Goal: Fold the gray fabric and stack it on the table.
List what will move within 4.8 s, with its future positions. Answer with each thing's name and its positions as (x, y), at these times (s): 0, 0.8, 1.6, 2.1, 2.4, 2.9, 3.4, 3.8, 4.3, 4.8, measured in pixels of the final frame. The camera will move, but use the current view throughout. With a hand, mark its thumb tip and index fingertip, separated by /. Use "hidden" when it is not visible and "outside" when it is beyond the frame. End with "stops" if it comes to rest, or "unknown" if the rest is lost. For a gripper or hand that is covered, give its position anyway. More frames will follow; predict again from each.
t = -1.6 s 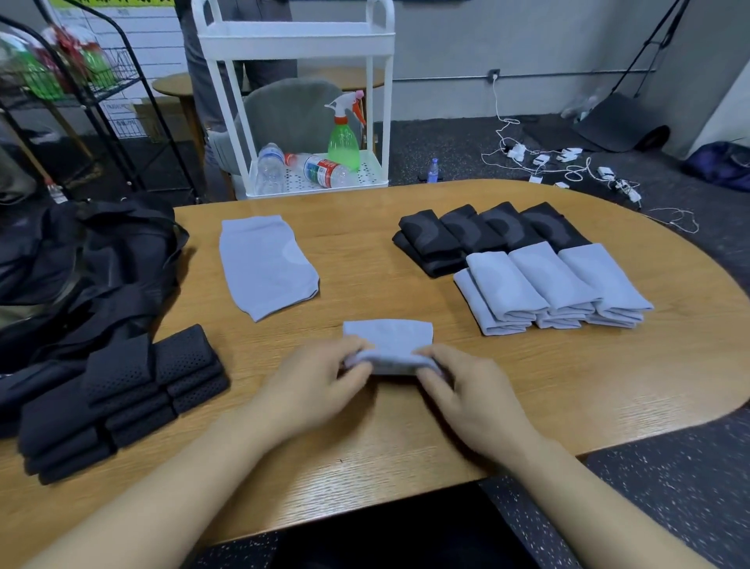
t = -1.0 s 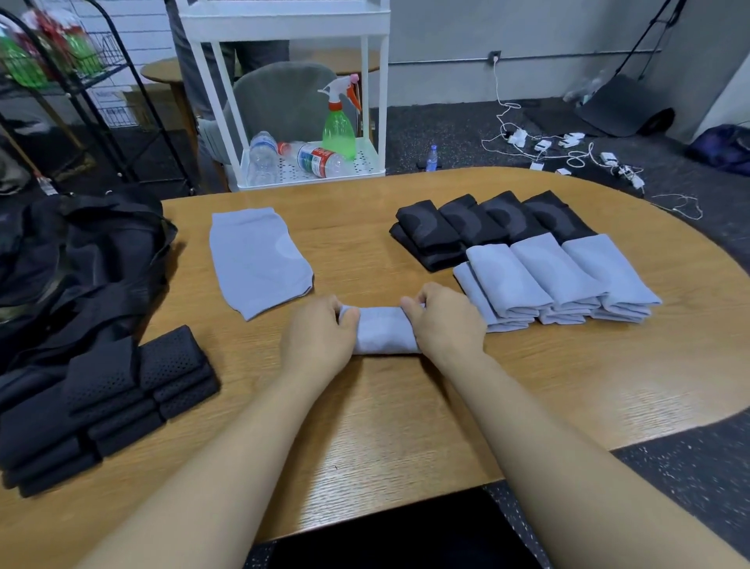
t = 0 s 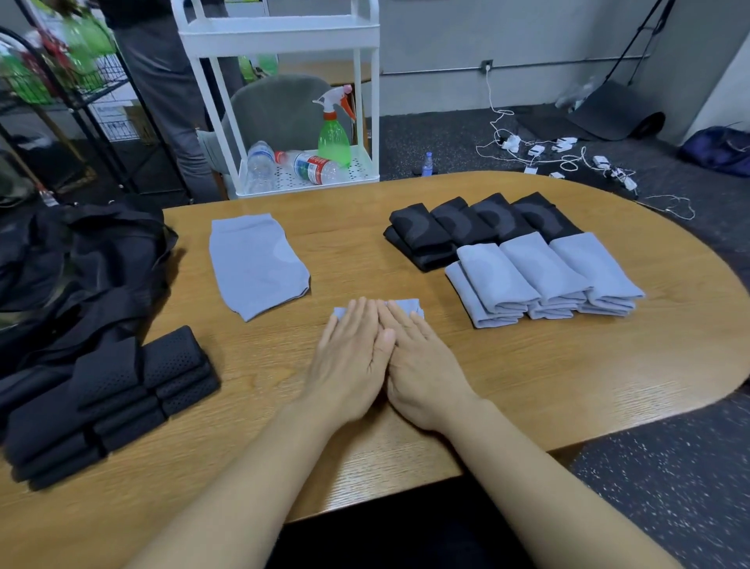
gray fabric sleeve: (380, 319) (390, 330) (431, 304) (434, 296) stops
gray fabric sleeve: (257, 264) (257, 264) (257, 264) (257, 264) (257, 264) (271, 271) (313, 322) (328, 334) (330, 341) (342, 358)
left hand: (390, 326)/(374, 293) (367, 322)/(352, 289) (415, 298)/(422, 284) (405, 293)/(413, 281) (305, 296)/(293, 291) (291, 326)/(291, 307) (320, 387)/(332, 374) (302, 349)/(309, 333) (316, 373)/(290, 330) (311, 338)/(301, 309)
right hand: (382, 358)/(372, 317) (392, 359)/(409, 310) (436, 344)/(439, 343) (441, 337)/(446, 325) (362, 331)/(358, 307) (334, 319)/(317, 310) (388, 401)/(375, 402) (358, 349)/(345, 334) (337, 374)/(365, 319) (347, 335)/(355, 333)

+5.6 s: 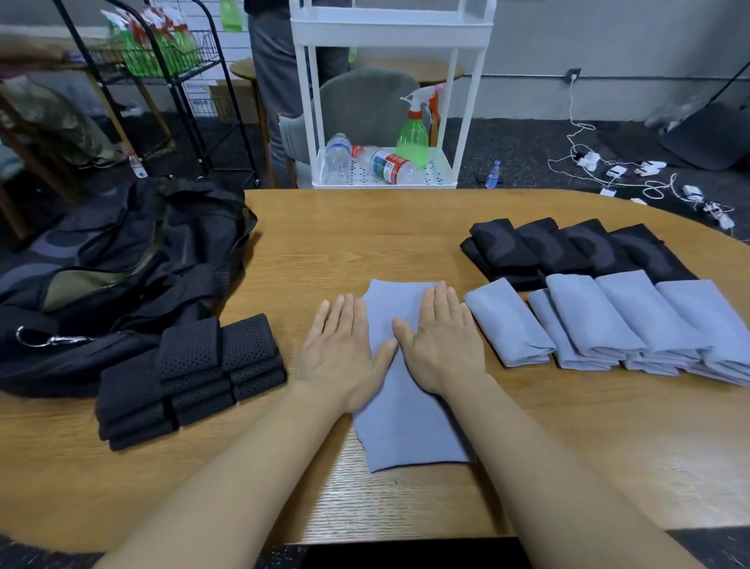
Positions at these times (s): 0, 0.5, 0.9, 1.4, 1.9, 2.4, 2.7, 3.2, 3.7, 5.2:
gray fabric sleeve: (404, 373) (408, 373) (408, 372) (405, 345) (407, 345) (405, 344) (407, 342) (402, 345) (401, 357) (384, 352)
left hand: (391, 336)/(357, 294) (403, 452)/(389, 417) (376, 443)/(379, 435) (368, 355)/(359, 385) (362, 359)/(355, 360) (447, 396)/(407, 339) (433, 399)/(388, 346) (387, 367)/(358, 352) (356, 351)/(348, 354) (407, 387)/(395, 382)
right hand: (399, 319)/(433, 286) (442, 369)/(422, 354) (448, 474)/(423, 415) (447, 355)/(456, 382) (459, 352)/(476, 367) (421, 419)/(408, 353) (435, 412)/(422, 341) (408, 416)/(419, 392) (390, 433)/(384, 393) (442, 365)/(434, 359)

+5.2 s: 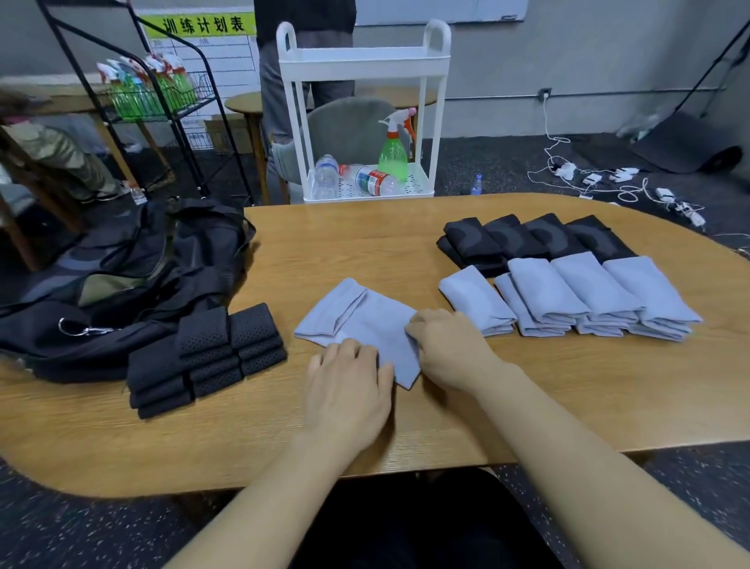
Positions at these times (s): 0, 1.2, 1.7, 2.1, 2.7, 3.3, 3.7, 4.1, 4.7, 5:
gray fabric sleeve: (369, 330) (384, 322) (388, 310) (388, 308) (387, 298) (388, 310) (389, 345) (388, 345) (390, 324) (388, 323)
left hand: (387, 351)/(379, 352) (358, 349)/(363, 354) (363, 300)/(350, 324) (367, 301)/(345, 308) (391, 320)/(387, 286) (356, 332)/(364, 319) (349, 362)/(347, 379) (372, 387)/(384, 349) (361, 309)/(350, 316) (357, 303)/(341, 294)
right hand: (419, 336)/(412, 334) (421, 368)/(412, 341) (413, 304)/(432, 320) (414, 301)/(429, 301) (400, 330)/(393, 309) (405, 345)/(415, 305) (444, 400)/(444, 390) (429, 371)/(434, 367) (436, 301)/(439, 314) (440, 301)/(440, 305)

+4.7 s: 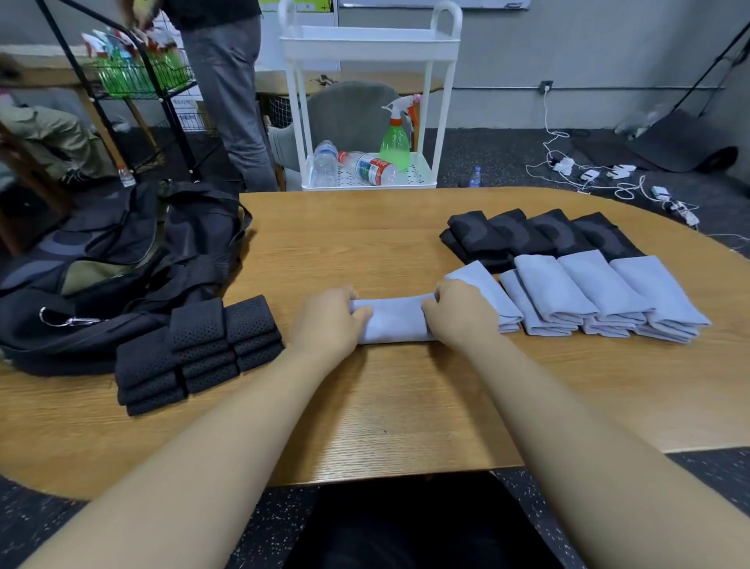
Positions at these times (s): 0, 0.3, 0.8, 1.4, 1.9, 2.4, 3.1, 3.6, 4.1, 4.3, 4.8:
gray fabric sleeve: (394, 320) (391, 320) (399, 318) (394, 339) (404, 363) (427, 361) (488, 287) (493, 291) (492, 277) (485, 268) (482, 253)
left hand: (364, 304)/(352, 311) (360, 298)/(343, 287) (379, 318)/(384, 291) (380, 328)/(375, 331) (361, 348)/(351, 352) (399, 325)/(394, 332) (480, 248)/(479, 247) (491, 260)/(478, 246) (564, 300)/(521, 250) (543, 298)/(512, 254) (535, 273)/(507, 248)
right hand: (441, 298)/(445, 311) (445, 298)/(446, 302) (424, 319)/(422, 319) (406, 349)/(413, 325) (449, 359)/(460, 379) (463, 382)/(482, 379) (517, 319)/(529, 312) (540, 290)/(536, 307) (591, 291)/(607, 271) (568, 286)/(594, 271) (571, 273)/(587, 266)

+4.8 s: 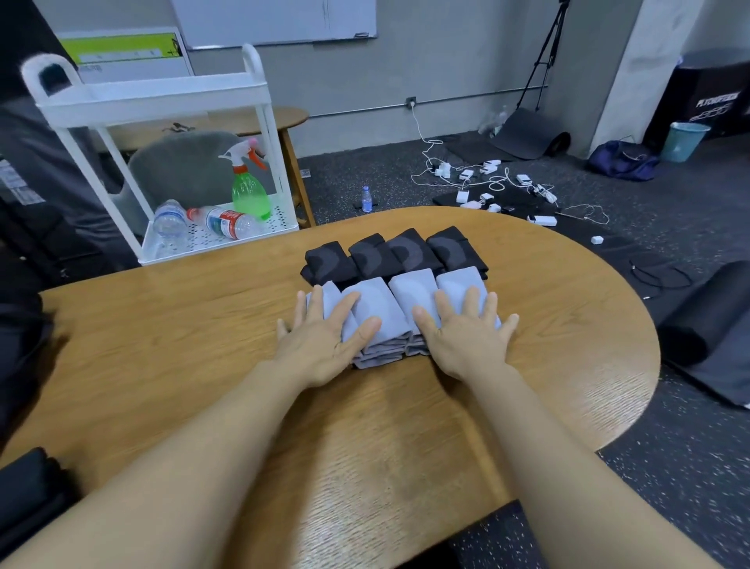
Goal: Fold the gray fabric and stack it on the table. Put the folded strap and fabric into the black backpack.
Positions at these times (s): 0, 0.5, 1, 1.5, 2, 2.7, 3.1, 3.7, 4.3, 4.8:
gray fabric sleeve: (329, 305) (328, 321) stops
stack of folded black straps: (30, 499) (30, 499) (30, 499) (66, 478) (190, 427) (385, 381) (389, 372) (397, 374) stops
black backpack: (19, 346) (19, 346) (19, 346) (19, 346) (19, 346) (19, 346) (19, 346) (19, 346) (19, 346) outside
left hand: (376, 323)/(357, 292) (320, 333)/(297, 290) (63, 446)/(47, 373) outside (115, 534)/(97, 450) (374, 436)/(375, 368) (388, 421)/(383, 351) (318, 429)/(300, 342) outside outside
right hand: (419, 307)/(439, 289) (324, 329)/(351, 289) (105, 431)/(133, 359) outside (134, 517)/(117, 439) (418, 467)/(405, 390) (426, 434)/(410, 362) (364, 455)/(332, 363) outside outside

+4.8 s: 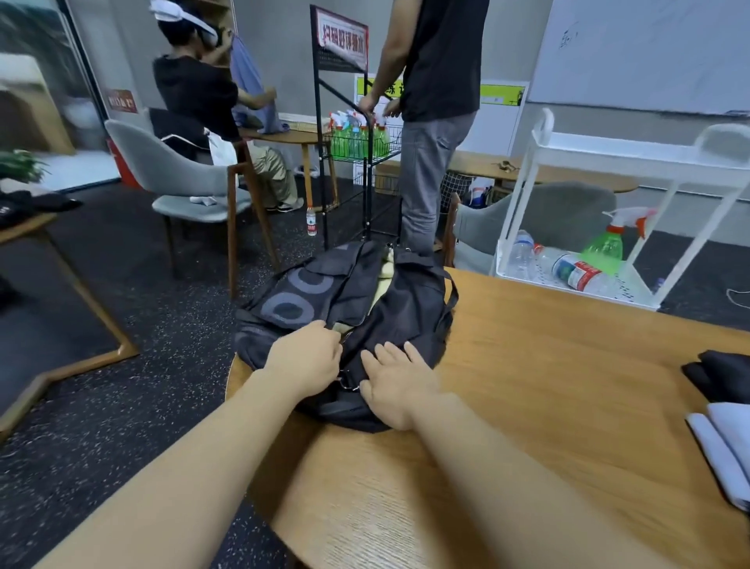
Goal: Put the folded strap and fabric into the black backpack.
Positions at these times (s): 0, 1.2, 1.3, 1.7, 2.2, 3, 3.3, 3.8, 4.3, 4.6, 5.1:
black backpack: (348, 328) (476, 395) (478, 403) (471, 421) (464, 415) (478, 426) (486, 430) (477, 432) (487, 436) (477, 423) (485, 418)
left hand: (339, 339)/(332, 348) (538, 382)/(513, 373) (542, 372)/(504, 358) (521, 403)/(516, 368) (445, 388)/(454, 365) (468, 364)/(455, 342) (438, 381)/(469, 307) (437, 354)/(464, 315) (454, 342)/(472, 318) (465, 336)/(485, 306) (474, 366)/(505, 309)
right hand: (362, 373)/(366, 342) (598, 448)/(574, 420) (568, 420)/(555, 394) (531, 397)/(528, 367) (519, 420)/(535, 373) (564, 408)/(581, 419) (612, 425)/(616, 421) (566, 405)/(576, 359) (594, 390)/(580, 387) (576, 523)/(581, 494) (644, 534)/(612, 490)

